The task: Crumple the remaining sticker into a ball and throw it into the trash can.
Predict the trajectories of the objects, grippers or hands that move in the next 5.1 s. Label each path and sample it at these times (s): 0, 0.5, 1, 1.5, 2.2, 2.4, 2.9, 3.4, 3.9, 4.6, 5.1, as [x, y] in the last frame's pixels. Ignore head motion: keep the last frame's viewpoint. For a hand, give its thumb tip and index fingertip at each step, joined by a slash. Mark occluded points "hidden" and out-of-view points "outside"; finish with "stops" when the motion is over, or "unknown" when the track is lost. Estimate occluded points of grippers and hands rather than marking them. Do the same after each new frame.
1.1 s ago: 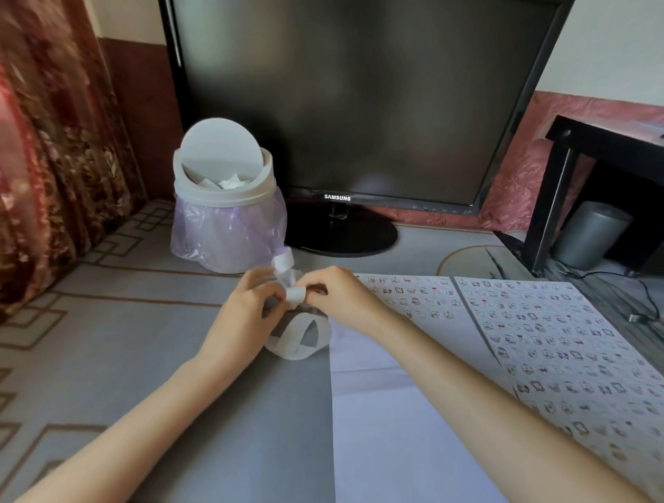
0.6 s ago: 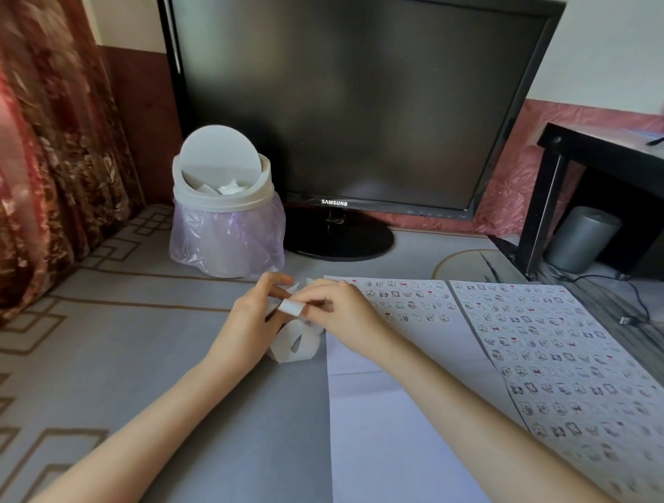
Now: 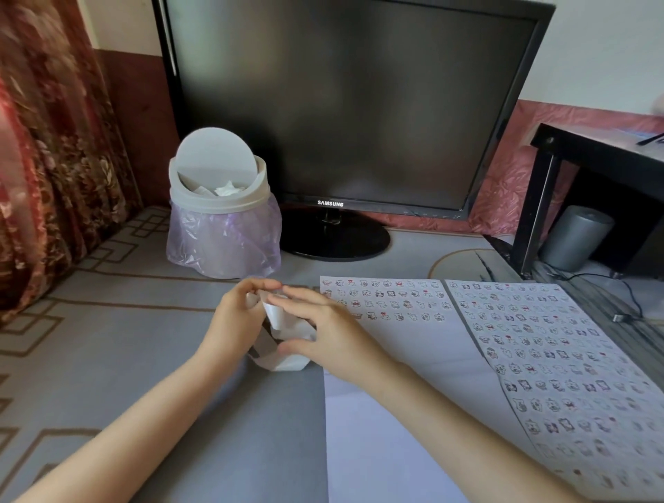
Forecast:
white sticker backing strip: [282, 330] [294, 328] [281, 317] [284, 323] [292, 315] [289, 319] [286, 314] [285, 303] [306, 289] [296, 292] [283, 309]
left hand: [262, 304]/[280, 288] [312, 274]/[309, 280] [275, 288]/[283, 277] [263, 301]/[285, 300] [313, 306]/[316, 299] [308, 306]/[293, 295] [294, 271]/[300, 276] [282, 284]/[289, 268] [298, 272]/[313, 271] [297, 291]/[313, 283] [288, 306]/[297, 298]
right hand: [276, 343]/[264, 291] [288, 302]/[276, 300] [311, 308]/[296, 272] [294, 343]/[282, 328] [310, 307]/[291, 283] [318, 300]/[290, 284] [297, 308]/[287, 289] [283, 324]/[276, 278] [297, 288]/[290, 283] [295, 291]/[299, 294] [291, 314]/[287, 303]

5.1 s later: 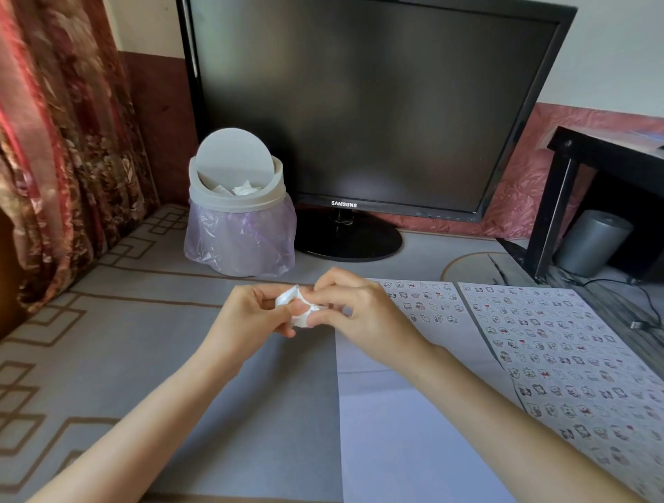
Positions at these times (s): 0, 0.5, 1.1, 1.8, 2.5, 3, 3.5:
white sticker backing strip: [299, 307] [301, 294] [300, 277] [291, 283] [270, 276] [270, 265] [233, 199]
left hand: [304, 305]/[313, 296] [291, 281]/[300, 274] [294, 268]/[299, 270] [285, 281]/[289, 281] [271, 265]/[271, 265] [255, 260]/[267, 263] [214, 217]/[221, 210]
right hand: [307, 312]/[303, 302] [313, 289]/[310, 289] [288, 293]/[293, 261] [283, 302]/[303, 294] [264, 295]/[260, 260] [266, 267]/[266, 266] [235, 201]/[232, 195]

